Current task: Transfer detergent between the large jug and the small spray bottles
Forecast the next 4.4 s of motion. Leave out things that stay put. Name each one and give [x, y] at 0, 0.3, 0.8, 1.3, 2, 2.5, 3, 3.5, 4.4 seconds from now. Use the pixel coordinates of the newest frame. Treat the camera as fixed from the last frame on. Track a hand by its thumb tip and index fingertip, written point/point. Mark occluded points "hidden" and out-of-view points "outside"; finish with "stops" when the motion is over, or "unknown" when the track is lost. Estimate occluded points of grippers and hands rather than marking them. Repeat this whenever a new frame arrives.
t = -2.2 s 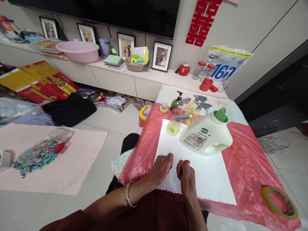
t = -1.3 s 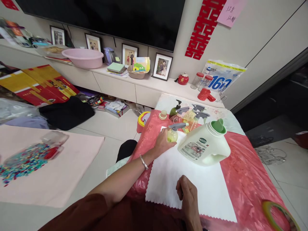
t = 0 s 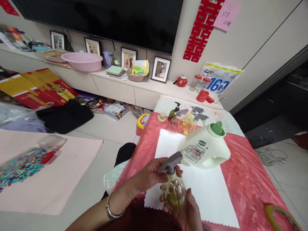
small clear yellow spray bottle: [174, 192] [175, 186] [179, 183] [183, 181] [195, 190] [192, 190] [188, 185] [173, 170] [171, 162]
grey trigger spray head with tube: [171, 163] [165, 160] [167, 159] [159, 144] [159, 132] [156, 138] [156, 142] stops
left hand: [171, 180]/[177, 172] [176, 178]/[172, 165] [174, 173]/[175, 163] [167, 151]/[166, 145] [163, 133]/[161, 132] [163, 138]/[163, 140] [168, 152]/[169, 155] [178, 184]/[174, 156] [177, 176]/[170, 152]
right hand: [188, 187]/[170, 181] [187, 191]/[179, 173] [188, 191]/[185, 170] [187, 193]/[191, 175] [204, 203]/[203, 184] [201, 204]/[199, 182] [198, 197]/[195, 178] [185, 186]/[184, 172] [214, 154]/[217, 154]

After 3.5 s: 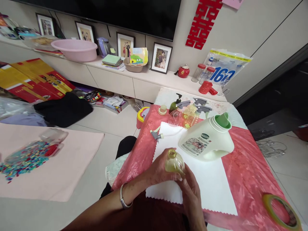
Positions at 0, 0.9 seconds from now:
small clear yellow spray bottle: [175, 163] [172, 155]
left hand: [179, 177]/[175, 149] [178, 168]/[171, 145]
right hand: [186, 178]/[185, 165] [216, 147]/[219, 147]

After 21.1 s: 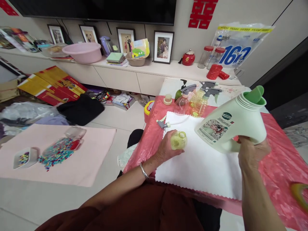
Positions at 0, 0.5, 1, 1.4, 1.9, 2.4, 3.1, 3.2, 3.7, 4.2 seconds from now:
grey trigger spray head with tube: [163, 124] [163, 124] [162, 125] [161, 124] [243, 89] [210, 120] [194, 129] [196, 129] stops
large white detergent jug with green spout: [231, 124] [225, 123] stops
right hand: [241, 132]/[245, 134] [223, 145]/[228, 140] [166, 127]/[167, 123] [162, 126]/[165, 122] [229, 103]/[230, 97] [200, 130]/[203, 122] [189, 138]/[188, 130] [189, 137]/[189, 130] [190, 139]/[191, 131] [192, 140]/[190, 133]

